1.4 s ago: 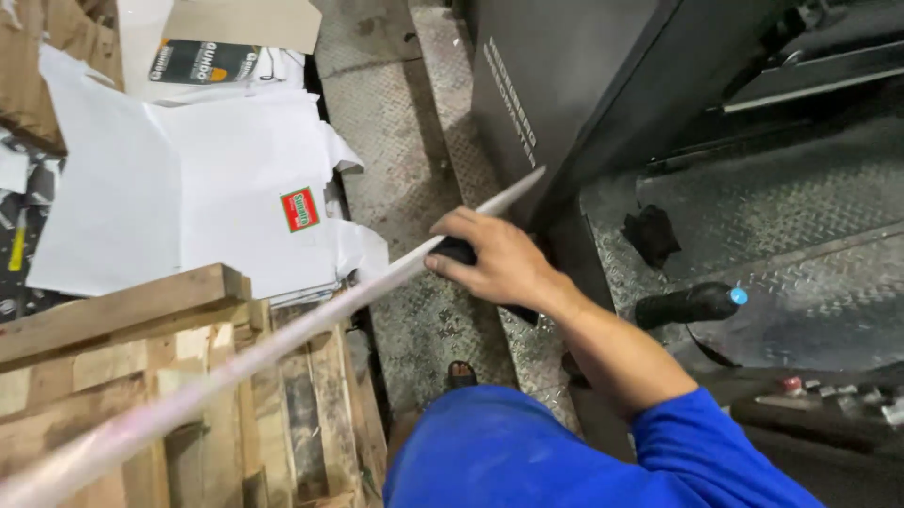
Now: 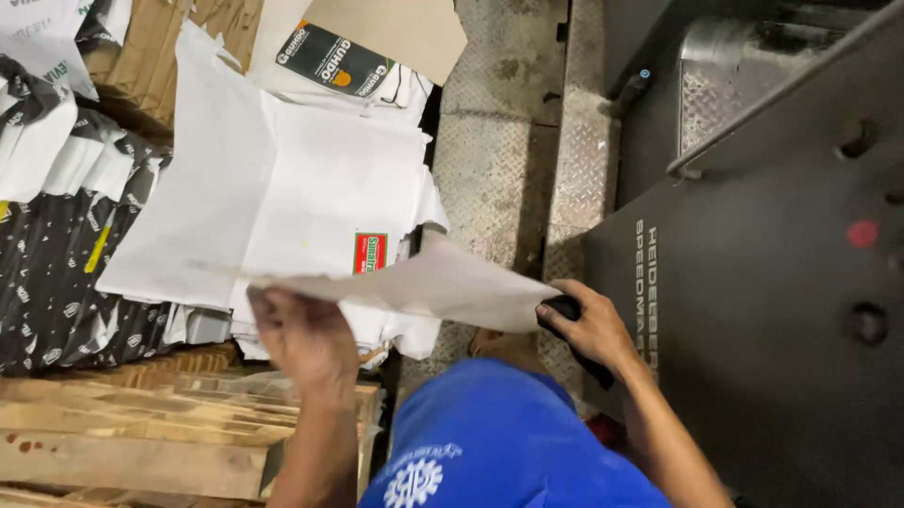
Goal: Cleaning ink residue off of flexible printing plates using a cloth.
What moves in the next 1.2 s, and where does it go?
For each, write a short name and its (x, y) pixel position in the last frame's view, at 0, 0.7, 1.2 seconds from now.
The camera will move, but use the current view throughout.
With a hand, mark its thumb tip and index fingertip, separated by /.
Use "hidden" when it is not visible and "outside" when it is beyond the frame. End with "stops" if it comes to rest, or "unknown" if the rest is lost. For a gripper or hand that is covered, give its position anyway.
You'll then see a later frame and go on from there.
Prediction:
translucent flexible printing plate: (417, 286) (457, 223) (489, 291)
black cloth: (572, 325) (560, 277) (597, 326)
left hand: (275, 297)/(277, 283) (387, 174)/(378, 153) (429, 310)/(426, 300)
right hand: (542, 310)/(553, 286) (547, 255)/(554, 241) (574, 312)/(585, 291)

